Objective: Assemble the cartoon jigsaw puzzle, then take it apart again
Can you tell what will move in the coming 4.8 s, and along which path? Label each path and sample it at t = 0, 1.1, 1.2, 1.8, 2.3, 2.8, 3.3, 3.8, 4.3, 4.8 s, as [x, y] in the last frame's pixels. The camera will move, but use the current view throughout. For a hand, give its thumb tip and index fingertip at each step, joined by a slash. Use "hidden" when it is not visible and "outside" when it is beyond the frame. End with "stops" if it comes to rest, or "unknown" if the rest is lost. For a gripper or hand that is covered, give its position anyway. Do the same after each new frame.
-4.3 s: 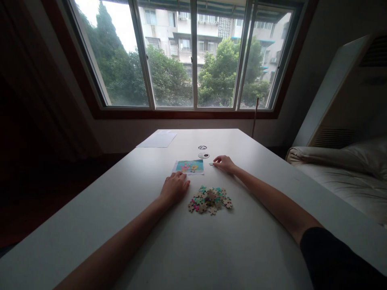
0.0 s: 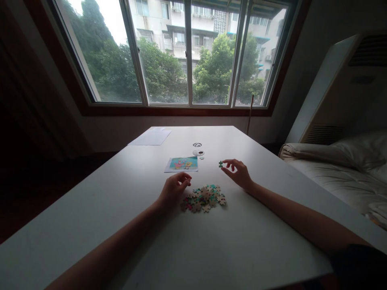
green jigsaw piece: [221, 164] [211, 156] [208, 156] [204, 158] stops
green jigsaw piece: hidden hidden hidden hidden hidden hidden hidden [199, 190] [200, 181] [202, 181]
left hand: [191, 180]/[192, 180] [190, 182]/[192, 183] [190, 182]/[192, 183] [190, 182]/[192, 183] [189, 182]/[191, 183] [191, 183]/[194, 183] [197, 191]/[201, 190] [200, 191]/[202, 188] [202, 181]/[202, 178] [204, 181]/[199, 182]
right hand: [222, 168]/[223, 163] [212, 159]/[212, 157] [209, 157]/[210, 155] [206, 159]/[206, 157] [206, 158]/[206, 157] [214, 184]/[209, 183] [214, 191]/[213, 190] [214, 190]/[213, 190] [210, 185]/[209, 185] [206, 185]/[209, 183]

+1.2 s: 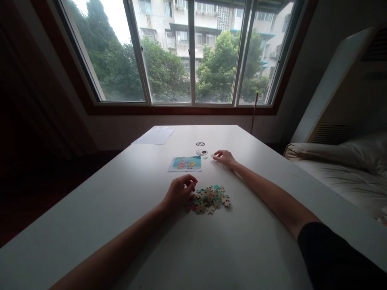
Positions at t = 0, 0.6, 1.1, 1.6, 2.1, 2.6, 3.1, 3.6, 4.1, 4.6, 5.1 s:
green jigsaw piece: hidden hidden hidden hidden hidden [205, 193] [206, 183] [209, 183] [210, 185] [227, 168] [223, 170]
left hand: [195, 183]/[197, 184] [195, 183]/[197, 184] [194, 183]/[196, 185] [195, 184]/[199, 185] [202, 193]/[206, 191] [205, 193]/[207, 190] [207, 183]/[208, 179] [211, 183]/[205, 184] [212, 185]/[206, 184] [199, 181]/[195, 181] [199, 181]/[196, 182]
right hand: [214, 157]/[215, 156] [210, 159]/[210, 157] [210, 158]/[210, 157] [219, 186]/[215, 184] [220, 194]/[218, 192] [220, 192]/[218, 192] [216, 187]/[214, 187] [212, 187]/[214, 185] [214, 187]/[214, 187] [231, 170]/[230, 171] [227, 172]/[227, 172]

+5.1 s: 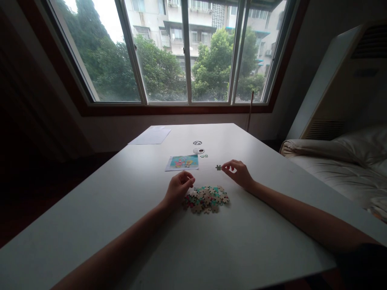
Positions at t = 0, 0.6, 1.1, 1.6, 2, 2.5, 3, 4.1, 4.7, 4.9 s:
green jigsaw piece: [218, 168] [203, 161] stops
green jigsaw piece: hidden hidden hidden hidden [221, 187] [208, 189] [205, 187] [217, 170] [206, 169] [204, 171]
left hand: [195, 179]/[192, 180] [193, 178]/[190, 180] [193, 178]/[190, 180] [193, 179]/[190, 181] [194, 179]/[192, 181] [207, 194]/[207, 188] [202, 191]/[203, 188] [192, 188]/[195, 190] stops
right hand: [223, 169]/[222, 170] [206, 161]/[206, 160] [203, 159]/[203, 159] [217, 185]/[213, 183] [221, 187]/[221, 184] [214, 191]/[213, 192] [211, 191]/[211, 186] [223, 172]/[223, 172] [210, 170]/[211, 170] [209, 171]/[209, 169]

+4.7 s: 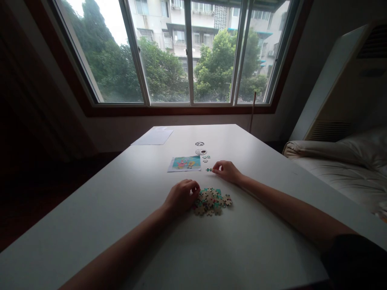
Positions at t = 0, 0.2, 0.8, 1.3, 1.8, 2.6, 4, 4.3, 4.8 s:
dark multicolored jigsaw piece: hidden hidden hidden [228, 202] [227, 195] [212, 189] [223, 173] [216, 173] [209, 177]
left hand: [196, 190]/[198, 193] [196, 190]/[198, 192] [196, 190]/[198, 193] [200, 190]/[203, 188] [206, 198]/[212, 190] [210, 192]/[210, 194] [199, 185]/[198, 188] stops
right hand: [213, 171]/[214, 171] [212, 172]/[212, 170] [212, 173]/[211, 172] [232, 206]/[228, 200] [231, 201]/[229, 193] [215, 192]/[217, 189] [229, 176]/[228, 176] [221, 174]/[220, 174] [212, 177]/[212, 176]

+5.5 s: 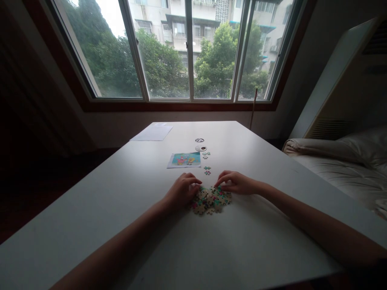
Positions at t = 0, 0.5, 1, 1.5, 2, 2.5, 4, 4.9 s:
green and pink jigsaw piece: hidden [220, 192] [222, 187] [211, 187] [208, 184] [209, 184] [221, 174] [214, 171]
left hand: [199, 186]/[203, 185] [202, 192]/[208, 189] [203, 190]/[208, 190] [208, 188]/[207, 193] [204, 182]/[203, 188] [204, 181]/[203, 188] [199, 182]/[199, 187] [199, 182]/[200, 187]
right hand: [222, 190]/[215, 187] [223, 194]/[219, 191] [223, 187]/[222, 186] [213, 186]/[213, 186] [214, 187]/[214, 185] [215, 185]/[214, 185] [227, 174]/[224, 173] [224, 181]/[220, 179]

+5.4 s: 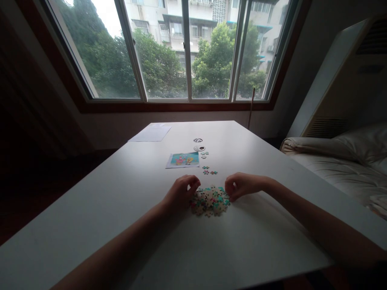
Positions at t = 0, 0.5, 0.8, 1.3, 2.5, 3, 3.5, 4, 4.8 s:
teal jigsaw piece: [229, 198] [212, 189] [210, 187] [209, 185] [224, 162] [211, 179] [207, 178] stops
left hand: [198, 183]/[200, 187] [211, 192]/[210, 191] [208, 190]/[208, 189] [205, 188]/[206, 185] [194, 182]/[194, 185] [194, 182]/[194, 185] [195, 182]/[195, 185] [194, 182]/[195, 185] [199, 184]/[199, 188]
right hand: [231, 201]/[229, 197] [216, 189]/[213, 190] [214, 192]/[211, 187] [214, 187]/[213, 185] [230, 165]/[228, 164] [216, 179]/[215, 178] [213, 181]/[209, 180] [221, 185]/[217, 184] [224, 191]/[219, 187]

